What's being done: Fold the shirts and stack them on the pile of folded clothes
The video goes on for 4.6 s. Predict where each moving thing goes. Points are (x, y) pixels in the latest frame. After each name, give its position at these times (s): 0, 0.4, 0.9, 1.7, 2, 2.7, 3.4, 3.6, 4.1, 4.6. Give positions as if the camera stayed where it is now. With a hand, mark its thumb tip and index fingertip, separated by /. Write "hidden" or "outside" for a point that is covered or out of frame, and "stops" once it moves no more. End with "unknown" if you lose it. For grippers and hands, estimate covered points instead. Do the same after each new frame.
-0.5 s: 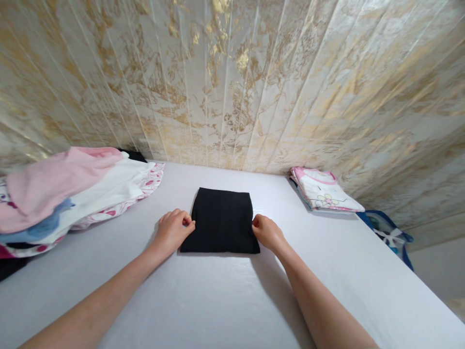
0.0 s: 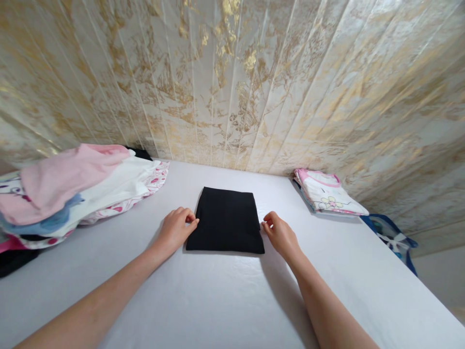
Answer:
black folded T-shirt: (227, 220) (227, 219) (227, 219) (236, 218) (230, 222) (226, 221) (227, 227) (229, 226) (226, 223) (226, 224)
left hand: (196, 220)/(193, 223) (203, 234)/(204, 217) (189, 247)/(208, 225) (207, 198)/(205, 201) (207, 193)/(203, 194) (206, 196)/(200, 198) (208, 218)/(205, 221) (228, 238)/(226, 239) (245, 244)/(242, 250) (243, 243)/(241, 250)
right hand: (264, 223)/(263, 223) (252, 247)/(249, 223) (263, 244)/(248, 223) (275, 193)/(281, 205) (256, 188)/(255, 192) (256, 239)/(250, 231) (260, 220)/(254, 214) (258, 221)/(251, 216) (250, 200)/(246, 197) (250, 202)/(247, 202)

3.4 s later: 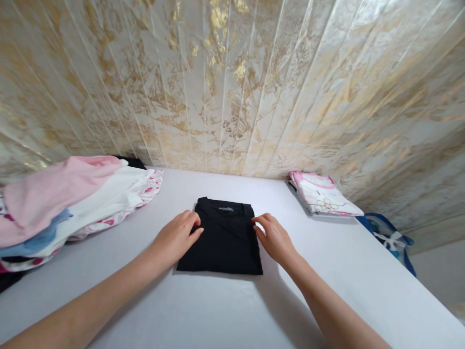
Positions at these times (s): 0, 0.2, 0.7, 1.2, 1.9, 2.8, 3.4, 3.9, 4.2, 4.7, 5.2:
left hand: (203, 228)/(200, 231) (223, 248)/(222, 249) (241, 253)/(239, 260) (240, 252)/(238, 259) (239, 252)/(239, 257) (203, 197)/(203, 199) (199, 191)/(201, 194) (235, 204)/(235, 208) (246, 209)/(244, 213) (247, 206)/(245, 211) (250, 204)/(243, 209)
right hand: (256, 226)/(251, 221) (254, 228)/(247, 222) (246, 206)/(242, 203) (246, 208)/(243, 208) (248, 203)/(246, 204) (246, 203)/(246, 205) (254, 202)/(251, 202) (255, 210)/(250, 207) stops

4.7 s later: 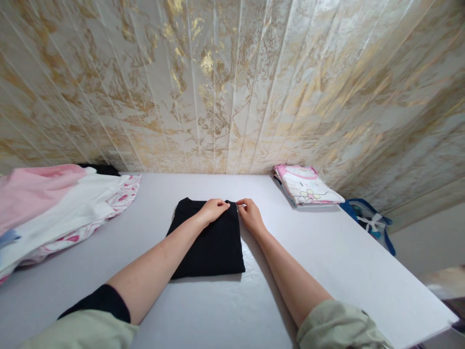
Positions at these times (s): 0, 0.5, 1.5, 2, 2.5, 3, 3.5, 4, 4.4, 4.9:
black folded T-shirt: (209, 241) (211, 241) (210, 241) (210, 242) (210, 242) (211, 242) (210, 243) (211, 242) (204, 238) (199, 238)
left hand: (230, 205)/(229, 210) (233, 203)/(226, 208) (232, 204)/(229, 208) (232, 208)/(234, 204) (232, 207)/(233, 205) (232, 209)/(233, 210) (228, 207)/(232, 205) (222, 203)/(229, 201) (178, 208)/(173, 211) (178, 215)/(175, 217)
right hand: (241, 206)/(237, 205) (241, 205)/(236, 203) (237, 205)/(233, 200) (235, 205)/(232, 200) (237, 204)/(236, 203) (240, 204)/(237, 201) (240, 205)/(236, 200) (230, 215)/(226, 206) (229, 214)/(226, 204) (225, 213)/(219, 204)

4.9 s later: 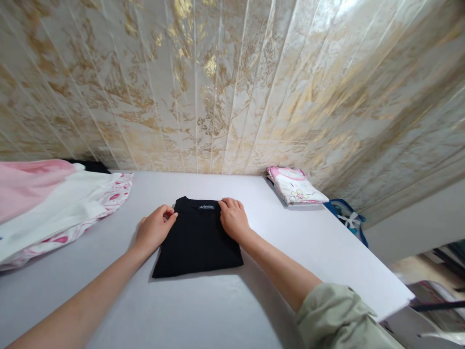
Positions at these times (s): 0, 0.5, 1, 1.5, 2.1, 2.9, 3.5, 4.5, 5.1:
left hand: (176, 214)/(172, 216) (174, 212)/(172, 209) (174, 216)/(175, 206) (171, 214)/(173, 203) (171, 218)/(176, 206) (178, 208)/(178, 207) (178, 209)/(177, 197) (177, 211)/(184, 203) (189, 208)/(191, 201)
right hand: (223, 212)/(217, 203) (180, 218)/(179, 206) (179, 213)/(179, 206) (187, 206)/(186, 194) (187, 207)/(185, 196) (184, 207)/(183, 194) (183, 207)/(183, 189) (185, 210)/(185, 199) (234, 203)/(230, 201)

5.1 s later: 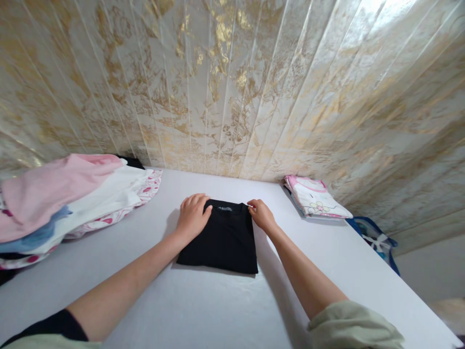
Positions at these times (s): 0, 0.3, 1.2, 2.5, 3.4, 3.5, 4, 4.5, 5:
left hand: (211, 206)/(213, 200) (256, 270)/(257, 264) (254, 274)/(259, 258) (188, 231)/(187, 229) (193, 228)/(190, 222) (194, 231)/(193, 227) (192, 232)/(195, 237) (192, 235)/(192, 230) (194, 238)/(200, 229)
right hand: (251, 207)/(247, 205) (248, 210)/(248, 208) (246, 205)/(247, 204) (211, 222)/(206, 209) (204, 212)/(198, 207) (202, 216)/(191, 212) (199, 217)/(194, 213) (194, 220)/(194, 208) (198, 223)/(193, 211)

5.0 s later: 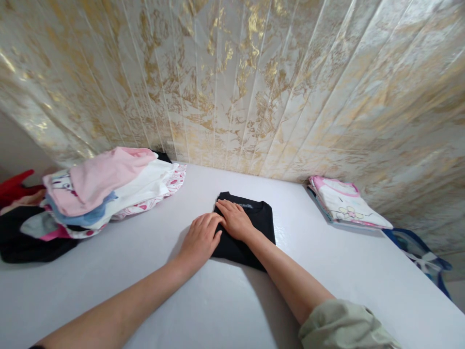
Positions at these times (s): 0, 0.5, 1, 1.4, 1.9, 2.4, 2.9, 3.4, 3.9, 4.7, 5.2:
left hand: (216, 230)/(223, 222) (210, 230)/(211, 226) (238, 278)/(251, 252) (239, 283)/(252, 256) (237, 261)/(240, 239) (246, 202)/(247, 202) (255, 200)/(257, 200) (271, 206)/(270, 207) (272, 202)/(272, 203) (228, 203)/(226, 193) (216, 220)/(211, 223)
right hand: (219, 217)/(215, 204) (257, 210)/(251, 202) (269, 231)/(265, 216) (270, 257)/(264, 235) (265, 267)/(261, 240) (266, 267)/(260, 240) (266, 267)/(260, 240) (265, 268)/(261, 240) (266, 268)/(261, 240) (269, 263)/(264, 239) (278, 254)/(274, 238)

